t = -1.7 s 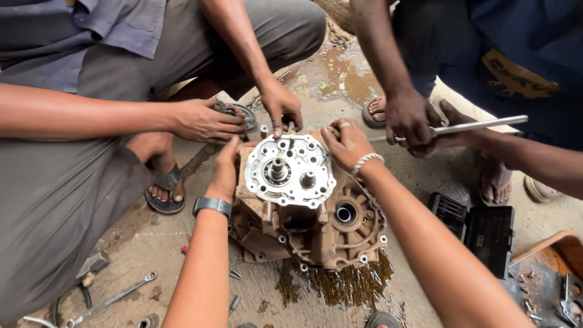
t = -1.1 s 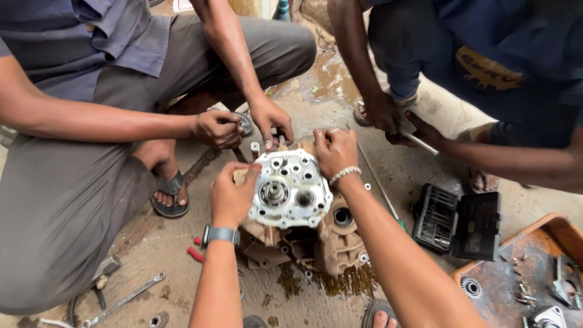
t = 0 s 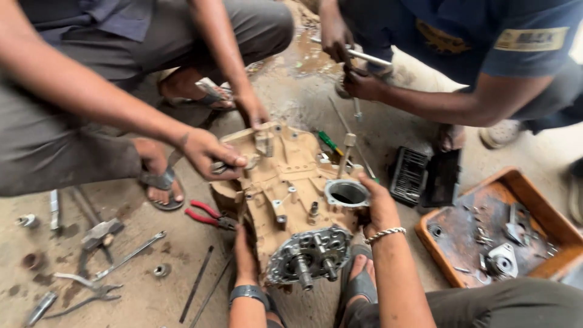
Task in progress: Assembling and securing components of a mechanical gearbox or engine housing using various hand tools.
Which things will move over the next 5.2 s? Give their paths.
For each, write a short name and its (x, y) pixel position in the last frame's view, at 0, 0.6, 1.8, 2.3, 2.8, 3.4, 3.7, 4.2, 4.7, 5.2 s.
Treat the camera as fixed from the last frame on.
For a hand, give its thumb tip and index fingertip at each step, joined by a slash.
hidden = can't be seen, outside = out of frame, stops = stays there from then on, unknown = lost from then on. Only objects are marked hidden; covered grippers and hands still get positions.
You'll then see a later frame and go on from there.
tan metal gearbox housing: (288, 196) (286, 187) (270, 159) (265, 159) (265, 162) (273, 162) (271, 163) (266, 161) (265, 156) (255, 167)
left hand: (239, 224)/(257, 215) (233, 201)/(254, 203) (227, 195)/(236, 190) (223, 202)/(231, 198) (210, 198)/(215, 197) (315, 206)/(297, 192) (316, 208)/(299, 199) (219, 197)/(210, 208) (201, 206)/(212, 205) (191, 223)/(206, 208)
right hand: (362, 174)/(355, 180) (346, 212)/(348, 197) (321, 180)/(325, 163) (319, 186)/(321, 169) (317, 189)/(319, 174) (317, 192)/(320, 178) (318, 190)/(323, 178) (316, 192)/(322, 180) (296, 199)/(307, 189) (272, 215)/(288, 200)

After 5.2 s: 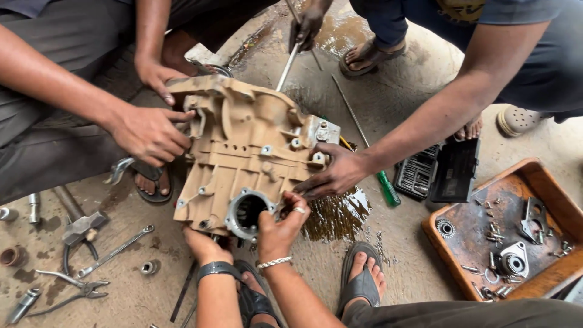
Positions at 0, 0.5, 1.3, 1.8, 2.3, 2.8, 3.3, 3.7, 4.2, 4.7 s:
tan metal gearbox housing: (251, 157) (243, 165) (238, 172) (237, 177) (237, 182) (240, 181) (250, 181) (245, 186) (242, 185) (241, 183)
left hand: (184, 219)/(201, 202) (181, 226)/(199, 214) (178, 239)/(190, 234) (179, 239)/(190, 232) (160, 243)/(185, 232) (174, 238)/(195, 243) (199, 226)/(212, 227) (199, 228)/(215, 229) (195, 226)/(212, 227) (192, 223)/(211, 224)
right hand: (270, 211)/(288, 195) (254, 219)/(273, 198) (240, 213)/(259, 185) (226, 212)/(229, 195) (264, 181)/(265, 173) (280, 111)/(293, 124) (291, 108)/(305, 131) (290, 116)/(303, 136) stops

